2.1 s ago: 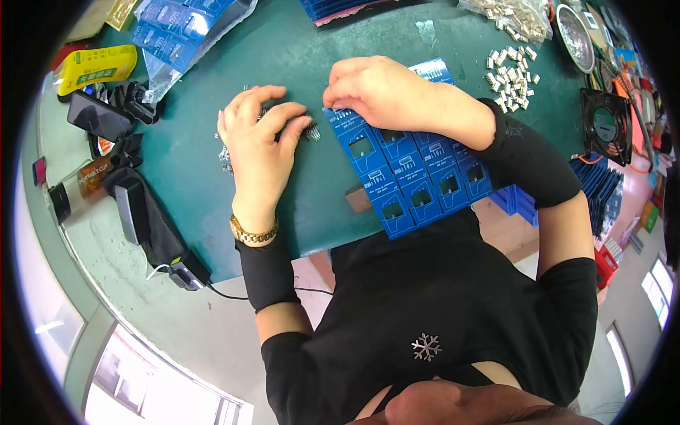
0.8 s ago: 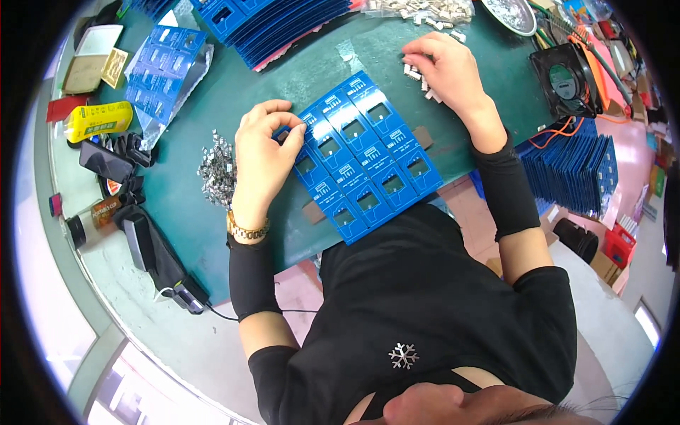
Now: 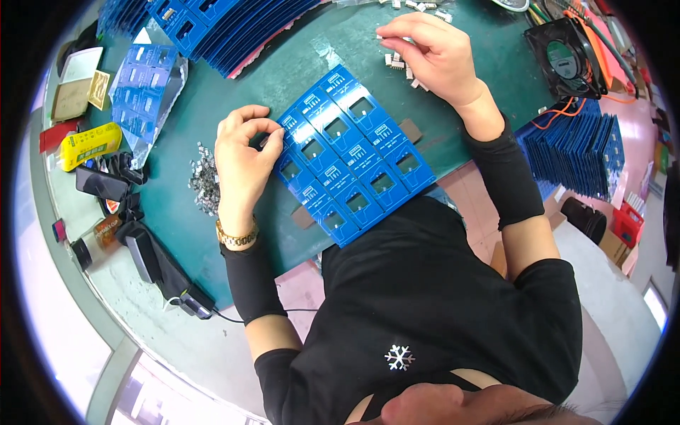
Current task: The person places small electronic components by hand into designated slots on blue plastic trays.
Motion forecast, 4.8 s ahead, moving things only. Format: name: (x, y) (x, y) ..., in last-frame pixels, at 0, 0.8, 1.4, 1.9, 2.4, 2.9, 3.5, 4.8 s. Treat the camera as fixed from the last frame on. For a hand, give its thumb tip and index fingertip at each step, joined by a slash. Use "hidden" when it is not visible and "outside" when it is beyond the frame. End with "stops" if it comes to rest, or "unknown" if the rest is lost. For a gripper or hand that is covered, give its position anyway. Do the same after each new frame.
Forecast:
small white connector: (379, 37) (284, 120) (280, 128) (282, 124) stops
small metal switch: hidden hidden hidden hidden (233, 165) (281, 113) (287, 107) (299, 110)
left hand: (277, 134)/(275, 130) (251, 162)/(243, 153) (257, 167)/(249, 165) (251, 171)/(244, 170) (235, 164)/(233, 165) (276, 113)/(270, 106) (283, 111)/(278, 110) (297, 114)/(294, 111)
right hand: (386, 41)/(380, 32) (288, 116)/(283, 113) (289, 119)/(282, 118) (279, 120)/(276, 119) (409, 40)/(406, 33) (398, 40)/(391, 33) (311, 94)/(297, 96) (310, 95)/(301, 96)

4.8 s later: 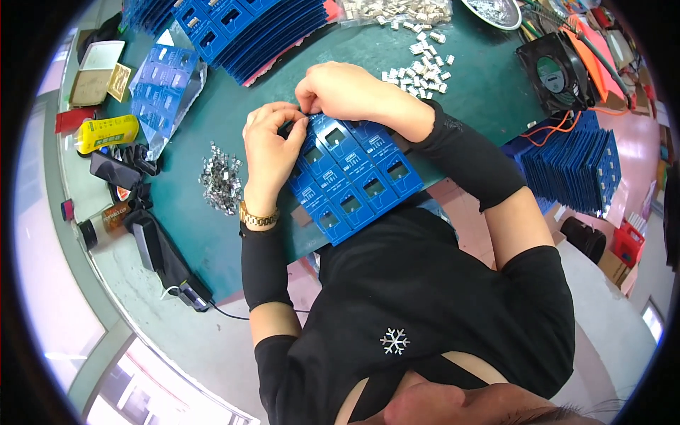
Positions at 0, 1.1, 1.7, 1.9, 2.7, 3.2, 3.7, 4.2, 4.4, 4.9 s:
left hand: (303, 122)/(301, 119) (302, 122)/(301, 118) (301, 125)/(293, 112) (217, 139)/(207, 136) (219, 142)/(215, 142) (219, 144)/(216, 144) (206, 148)/(200, 140) (340, 145)/(342, 139) stops
right hand: (315, 106)/(308, 106) (386, 64)/(387, 62) (392, 79)/(388, 70) (398, 71)/(391, 60) (339, 87)/(332, 88) (343, 89)/(332, 91) (345, 88)/(336, 88) stops

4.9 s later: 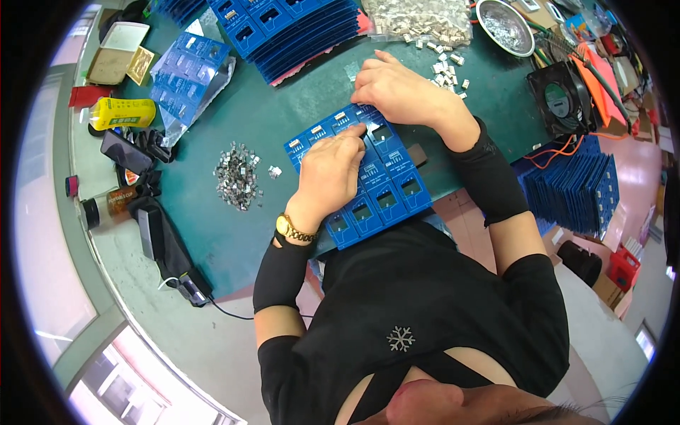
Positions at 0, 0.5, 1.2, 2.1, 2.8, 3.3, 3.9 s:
left hand: (359, 153)/(359, 148) (360, 153)/(359, 149) (361, 150)/(360, 147) (351, 110)/(349, 107) (354, 111)/(353, 110) (259, 121)/(255, 111) (125, 145)/(126, 150)
right hand: (371, 102)/(357, 101) (371, 100)/(363, 101) (373, 97)/(361, 98) (411, 95)/(405, 82) (403, 83)/(400, 71) (409, 75)/(401, 69) (466, 52)/(459, 43)

